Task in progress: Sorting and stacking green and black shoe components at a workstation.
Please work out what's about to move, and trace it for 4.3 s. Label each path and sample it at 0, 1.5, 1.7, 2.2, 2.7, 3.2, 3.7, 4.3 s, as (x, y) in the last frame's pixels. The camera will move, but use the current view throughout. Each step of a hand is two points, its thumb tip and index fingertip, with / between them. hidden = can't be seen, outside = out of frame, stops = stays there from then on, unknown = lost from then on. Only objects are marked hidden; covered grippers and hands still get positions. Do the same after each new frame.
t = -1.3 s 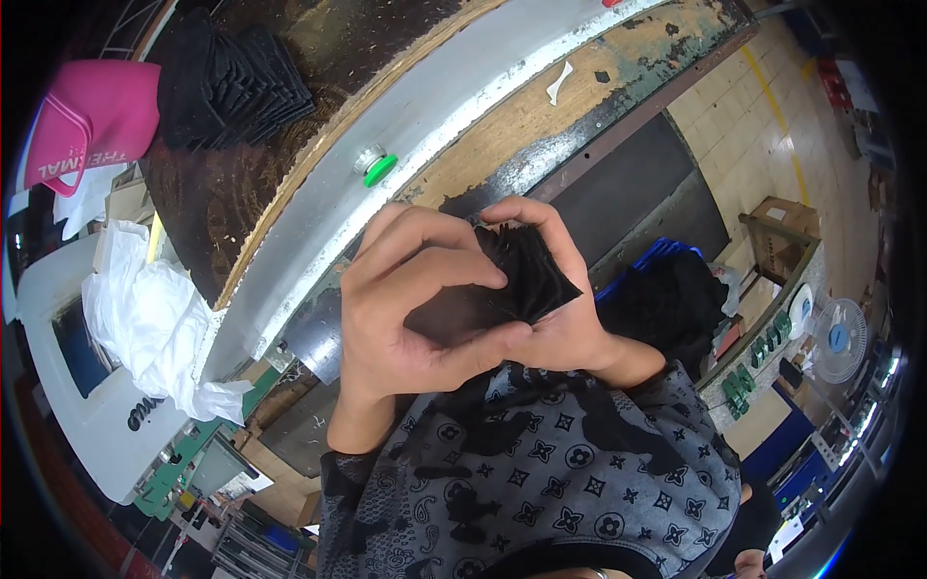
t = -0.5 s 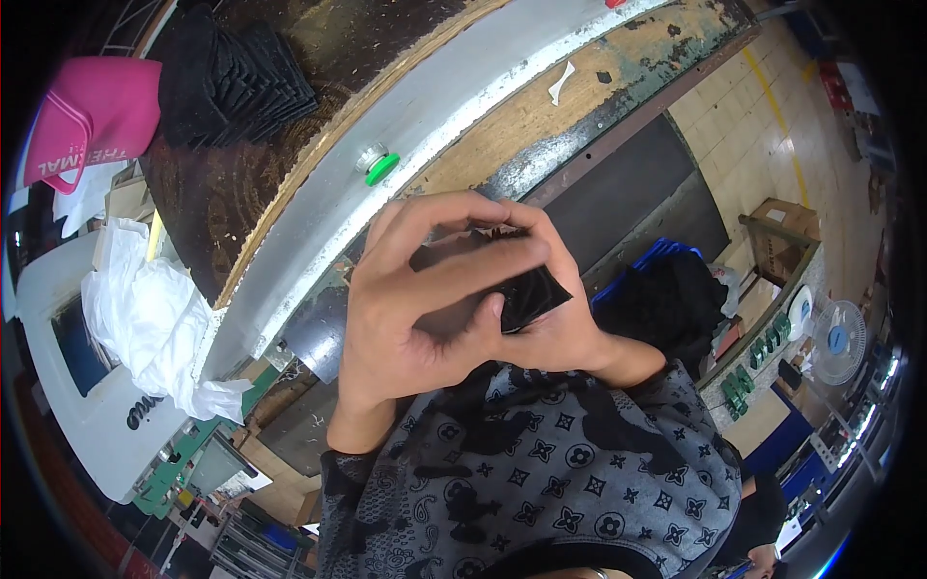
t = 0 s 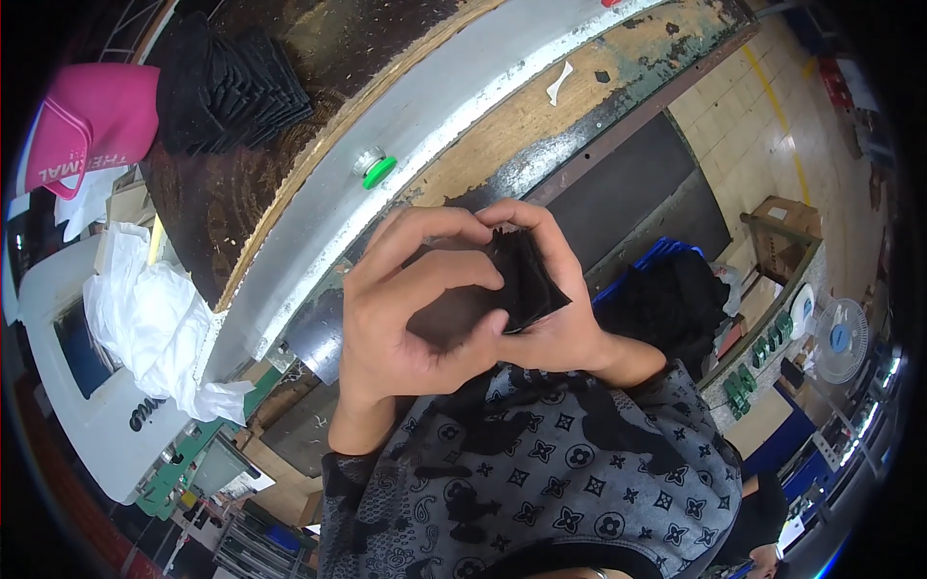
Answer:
banded bundle of black fabric pieces: (516, 282) (496, 285) (482, 277) (461, 267) (513, 216) (639, 424) (644, 496) (666, 492)
left hand: (493, 318)/(487, 280) (488, 331)/(517, 294) (483, 326)/(514, 297) (490, 278)/(449, 250) (427, 247)/(461, 112) (608, 395)/(633, 334) (624, 511)/(675, 438) (659, 495)/(679, 480)
right hand: (464, 330)/(485, 209) (459, 343)/(472, 216) (453, 339)/(463, 216) (444, 322)/(457, 199) (498, 271)/(530, 165) (590, 468)/(699, 397) (612, 514)/(670, 490) (663, 499)/(667, 488)

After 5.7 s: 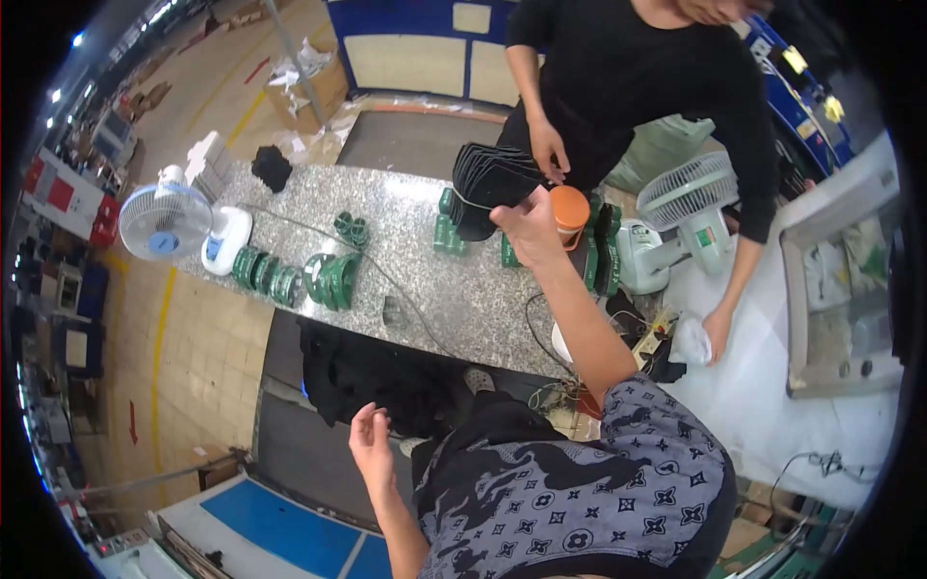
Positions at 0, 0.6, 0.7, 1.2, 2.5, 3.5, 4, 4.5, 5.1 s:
banded bundle of black fabric pieces: (492, 188) (458, 256) (458, 256) (472, 301) (462, 306) stops
green metal cutting die: hidden hidden hidden hidden hidden outside outside outside (361, 565)
left hand: (379, 416)/(373, 405) (393, 437)/(383, 430) (396, 438)/(385, 429) (428, 447)/(408, 432) (375, 537)/(365, 537) outside outside outside (372, 560)/(358, 528)
right hand: (484, 215)/(496, 170) (463, 255)/(458, 278) (468, 258)/(463, 281) (479, 311)/(468, 290) (430, 363)/(451, 357) (347, 560)/(340, 555) outside outside (391, 561)/(379, 565)

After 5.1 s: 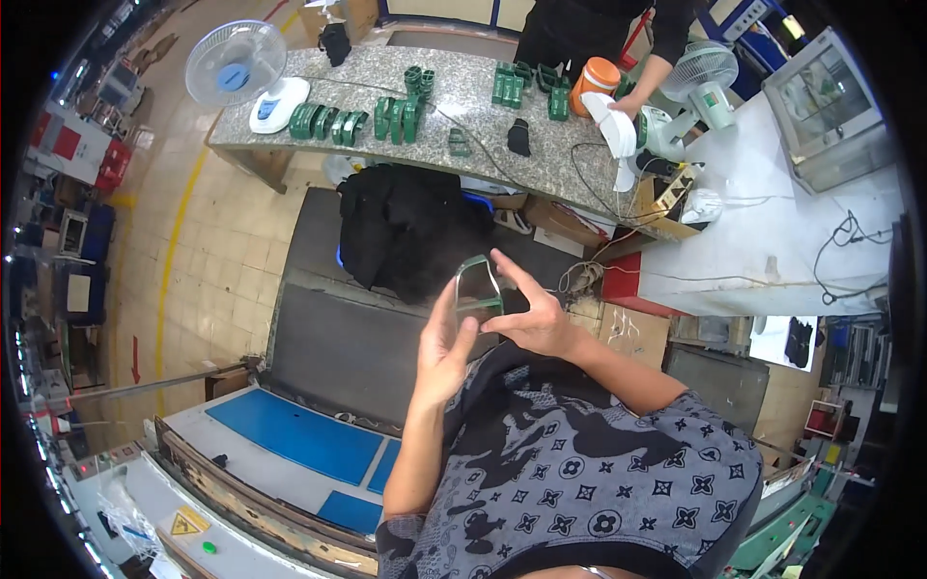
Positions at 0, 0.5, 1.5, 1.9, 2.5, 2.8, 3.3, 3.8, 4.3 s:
banded bundle of black fabric pieces: (519, 138) (519, 138) (519, 138) (519, 138) (513, 136) (498, 140) hidden hidden hidden
green metal cutting die: (478, 288) (512, 159) (519, 146) (463, 223) (441, 307) (449, 311) (338, 469) outside outside
left hand: (475, 316)/(457, 276) (532, 157)/(508, 147) (526, 150)/(508, 151) (477, 225)/(460, 229) (450, 296)/(440, 313) (456, 298)/(442, 309) (344, 478)/(336, 479) outside outside
right hand: (493, 327)/(484, 325) (525, 184)/(528, 179) (537, 183)/(537, 171) (522, 181)/(529, 178) (505, 150)/(518, 161) (507, 150)/(516, 159) (472, 263)/(480, 259) (417, 319)/(417, 311) (419, 345)/(424, 334)

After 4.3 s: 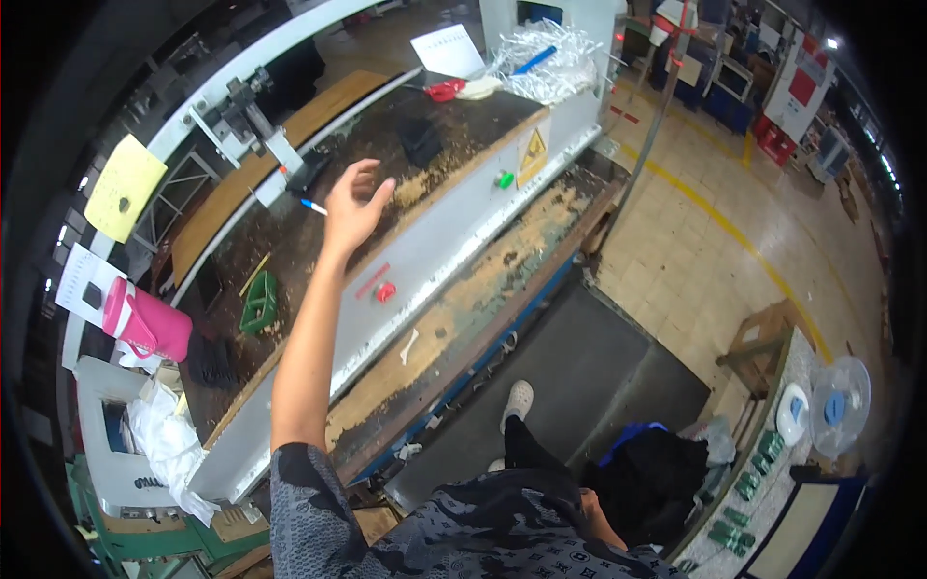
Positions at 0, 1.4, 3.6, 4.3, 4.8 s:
small stack of black fabric pieces: (420, 140) (569, 349) (327, 270) (320, 259) (320, 259)
left hand: (388, 177)/(376, 169) (565, 375)/(585, 326) unknown
right hand: (568, 487)/(572, 491) (581, 342)/(579, 323) (320, 257)/(338, 232) (237, 358)/(231, 317) (213, 379)/(233, 323)

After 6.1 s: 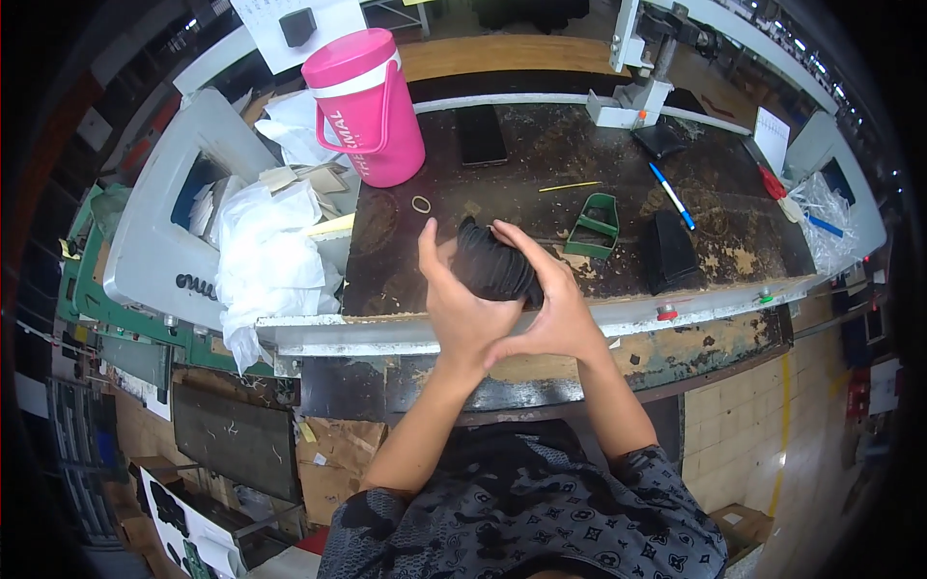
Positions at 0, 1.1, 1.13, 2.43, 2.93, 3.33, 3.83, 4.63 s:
thick stack of black fabric pieces: (495, 265) (538, 289) (539, 289) (545, 297) (541, 295) stops
left hand: (525, 279)/(439, 219) (462, 282)/(459, 267) (462, 283)/(459, 268) (468, 294)/(480, 268) (469, 297)/(467, 279) (474, 306)/(489, 277) (467, 302)/(470, 281) (462, 291)/(473, 274)
right hand: (484, 360)/(501, 223) (496, 305)/(489, 258) (498, 306)/(490, 258) (503, 313)/(496, 260) (501, 313)/(493, 257) (492, 314)/(493, 256) stops

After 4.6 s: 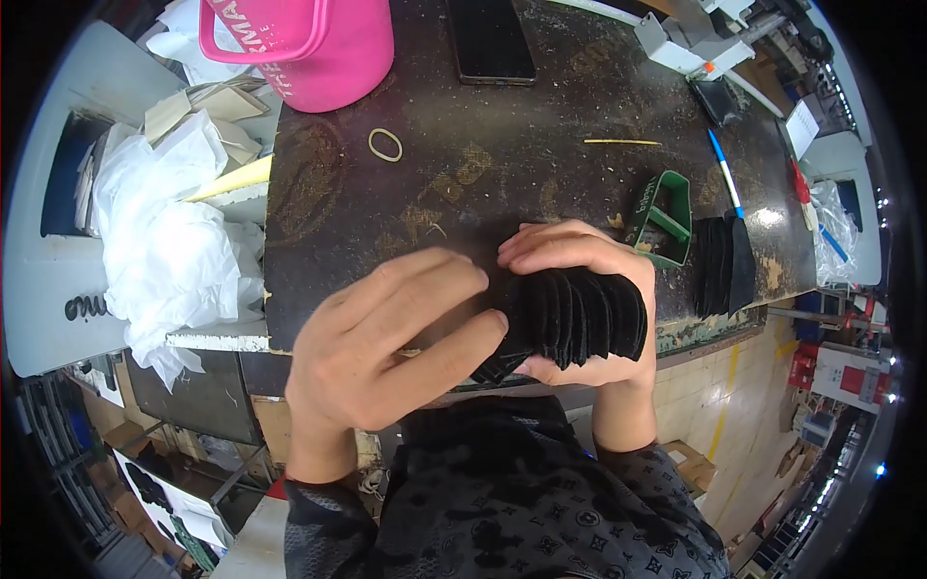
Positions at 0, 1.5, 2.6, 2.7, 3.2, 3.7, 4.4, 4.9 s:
left hand: (470, 334)/(495, 314) (467, 354)/(469, 332) (476, 365)/(506, 312) (482, 364)/(506, 317) (490, 365)/(527, 311) (487, 365)/(506, 313) (484, 368)/(506, 319) (494, 358)/(523, 317)

